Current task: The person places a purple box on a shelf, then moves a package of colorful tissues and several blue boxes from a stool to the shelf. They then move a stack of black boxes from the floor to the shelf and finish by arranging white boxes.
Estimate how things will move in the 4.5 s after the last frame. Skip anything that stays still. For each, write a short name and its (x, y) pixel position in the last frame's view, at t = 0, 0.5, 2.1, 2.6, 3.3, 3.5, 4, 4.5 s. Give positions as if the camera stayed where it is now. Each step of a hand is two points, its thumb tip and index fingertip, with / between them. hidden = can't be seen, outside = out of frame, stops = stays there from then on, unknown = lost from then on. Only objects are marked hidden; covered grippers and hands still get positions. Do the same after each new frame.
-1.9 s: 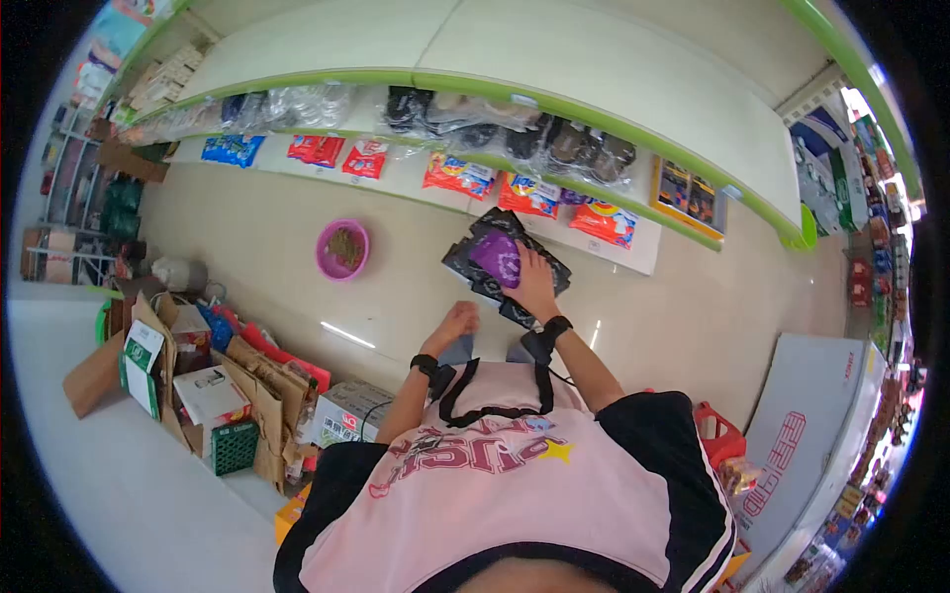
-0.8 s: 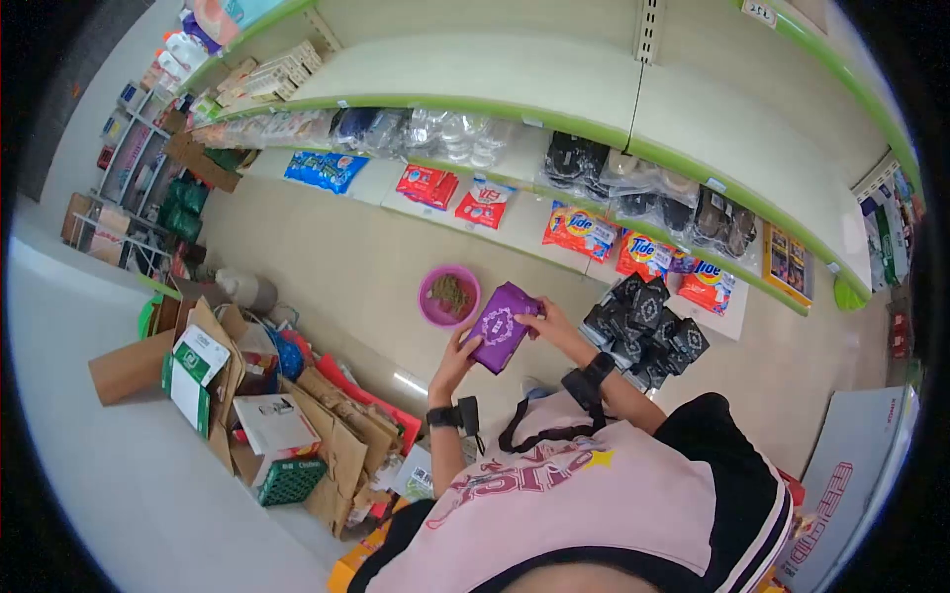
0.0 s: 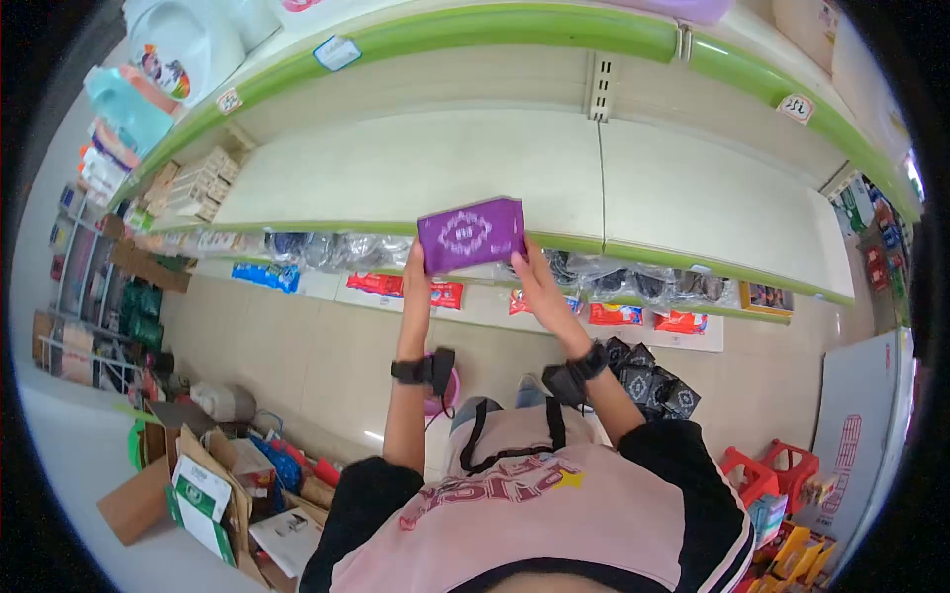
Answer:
purple sanitary pad pack: (471, 236) (466, 188) (411, 202) stops
left hand: (419, 249)/(421, 231) (424, 176)/(442, 170) (467, 278)/(470, 264) (578, 534)/(585, 529) (740, 500)/(735, 499) (757, 495)/(746, 494) (759, 502)/(748, 492) (764, 495)/(741, 505)
right hand: (513, 259)/(520, 236) (494, 208)/(518, 201) (530, 421)/(541, 420) (509, 523)/(506, 520) (615, 559)/(611, 556) (668, 569)/(668, 563) (734, 560)/(726, 564) (744, 545)/(738, 542)

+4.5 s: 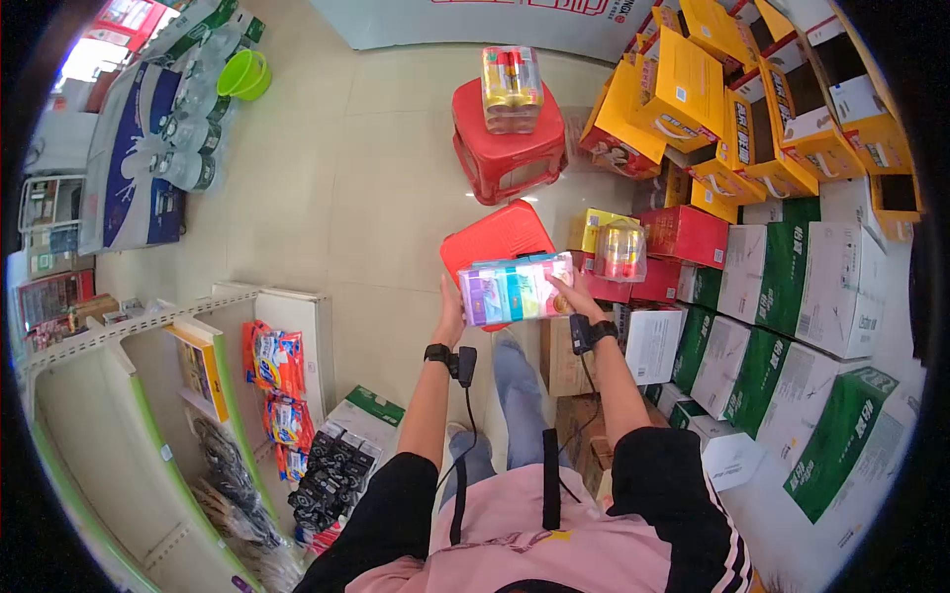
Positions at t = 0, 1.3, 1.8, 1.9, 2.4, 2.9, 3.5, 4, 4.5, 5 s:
colorful tissue multipack: (517, 291) outside outside outside outside outside outside (244, 586) outside outside
light blue pack: hidden hidden outside outside outside outside outside outside outside (250, 584)
light blue pack: hidden hidden outside outside outside outside outside outside (247, 589) (240, 577)
light blue pack: hidden outside outside outside outside outside outside outside (244, 591) (237, 577)
left hand: (441, 275)/(476, 285) outside outside outside outside outside outside outside/(250, 588) outside outside
right hand: (547, 276)/(554, 264) outside outside outside outside outside outside (229, 580)/(228, 562) outside/(226, 579) outside

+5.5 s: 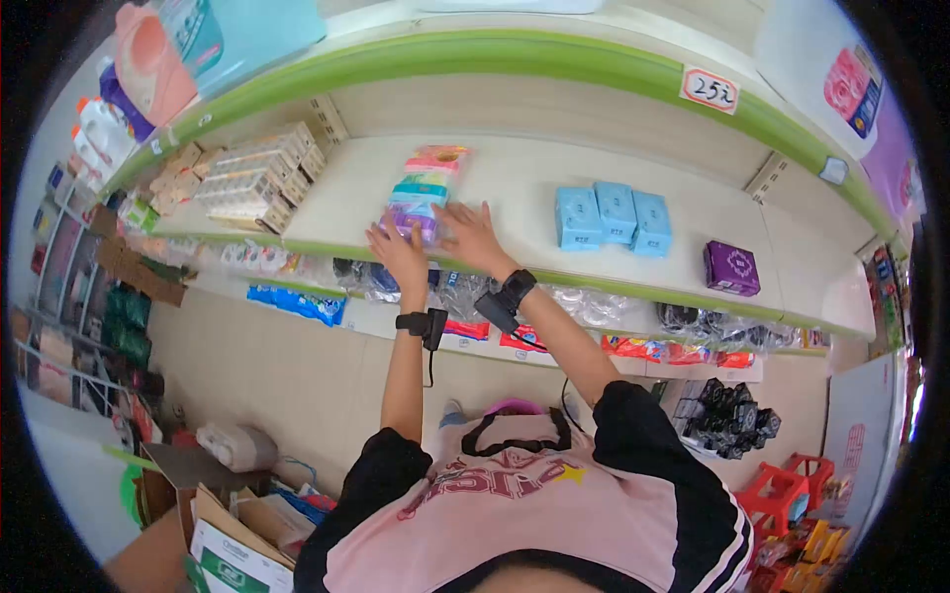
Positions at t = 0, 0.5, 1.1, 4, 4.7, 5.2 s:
light blue pack: (577, 216) (577, 216) (560, 238) (475, 202) stops
light blue pack: (616, 212) (616, 212) (604, 239) (512, 202) stops
light blue pack: (650, 224) (650, 224) (642, 248) (549, 202) stops
left hand: (414, 222)/(368, 211) (503, 202)/(492, 188) (587, 207)/(586, 202) (545, 474)/(539, 468) (790, 481)/(787, 481) (804, 512)/(808, 507)
right hand: (438, 244)/(434, 205) (641, 198)/(654, 175) (636, 220)/(630, 215) (635, 583)/(634, 579) (689, 570)/(686, 568) (754, 558)/(753, 556)

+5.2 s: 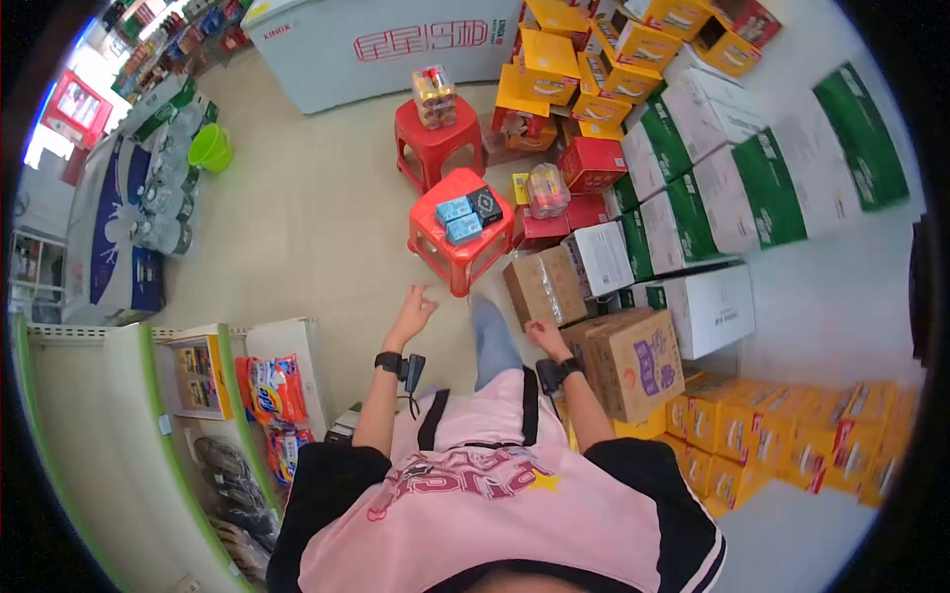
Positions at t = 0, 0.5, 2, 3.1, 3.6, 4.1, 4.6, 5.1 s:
light blue pack: (453, 211) (453, 211) (316, 377) (397, 556) outside outside outside outside
light blue pack: (463, 228) (463, 228) (335, 380) (414, 570) outside outside outside outside
black patterned pack: (484, 206) (482, 223) (376, 323) (248, 494) (202, 527) (208, 519) (208, 529) (209, 527)
left hand: (435, 301)/(430, 284) (464, 274)/(452, 228) (346, 386)/(323, 389) (426, 566)/(409, 561) outside outside outside outside
right hand: (527, 328)/(524, 324) (476, 241)/(506, 218) (379, 317)/(372, 318) (248, 505)/(227, 482) (201, 547)/(182, 511) (209, 543)/(188, 505) (217, 535)/(187, 528) (214, 529)/(196, 539)

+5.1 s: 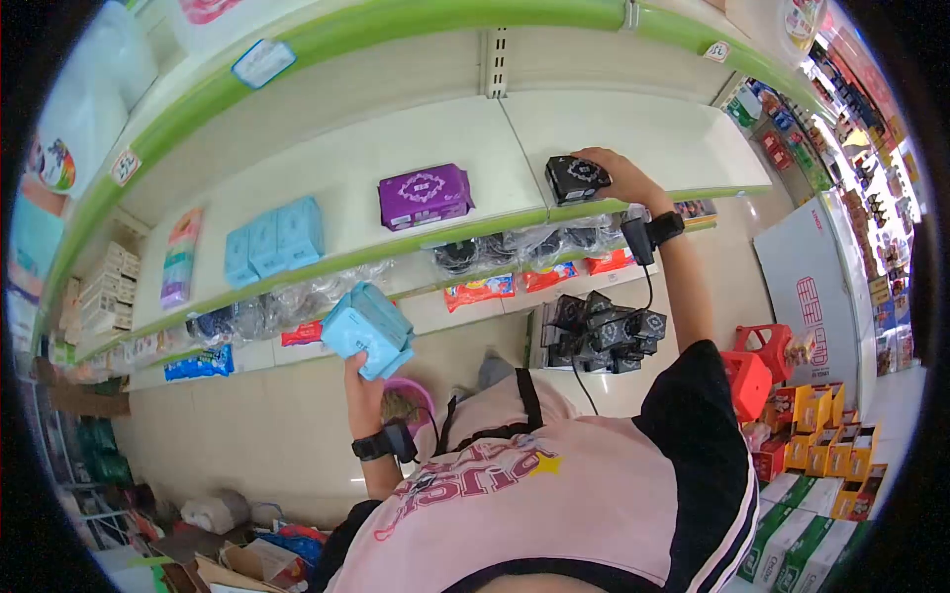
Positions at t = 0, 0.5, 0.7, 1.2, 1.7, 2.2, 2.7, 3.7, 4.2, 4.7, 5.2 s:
light blue pack: (380, 317) (422, 238) (381, 219) (328, 237) (257, 308) (208, 251) (241, 202) (249, 208) stops
light blue pack: (361, 335) (410, 283) (420, 255) (365, 238) (347, 205) (318, 196) (307, 172) (289, 190) stops
left hand: (358, 352)/(357, 326) (402, 300)/(397, 270) (424, 263)/(359, 238) (324, 255)/(330, 247) (236, 316)/(251, 291) (187, 254)/(199, 250) (233, 186)/(236, 191) (242, 214)/(246, 195) (239, 236)/(226, 226) (243, 232)/(230, 220) (274, 247)/(270, 224)
right hand: (598, 196)/(574, 155) (491, 259)/(466, 199) (436, 283)/(420, 207) (360, 269)/(365, 215) (346, 208)/(350, 196) (315, 194)/(326, 183) (303, 173)/(320, 156) (292, 194)/(295, 166) (295, 205)/(313, 169) (293, 205)/(310, 172) (304, 247)/(301, 207)

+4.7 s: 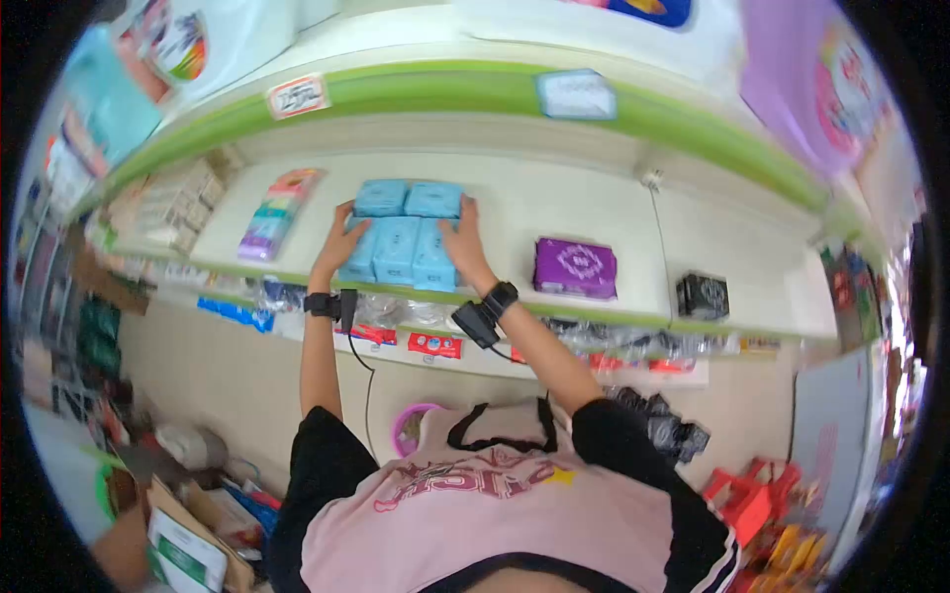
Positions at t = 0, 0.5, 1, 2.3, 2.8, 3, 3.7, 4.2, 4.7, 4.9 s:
left hand: (368, 223)/(355, 203) (409, 259)/(412, 232) (407, 265)/(412, 236) (338, 207)/(330, 195) (367, 190)/(370, 179) (367, 199)/(367, 181) (350, 223)/(338, 199) (371, 268)/(342, 238) stops
right hand: (437, 221)/(464, 192) (446, 274)/(456, 231) (442, 279)/(448, 242) (452, 223)/(474, 190) (424, 237)/(449, 202) (429, 231)/(450, 198) (419, 238)/(435, 198) (390, 269)/(391, 219) stops

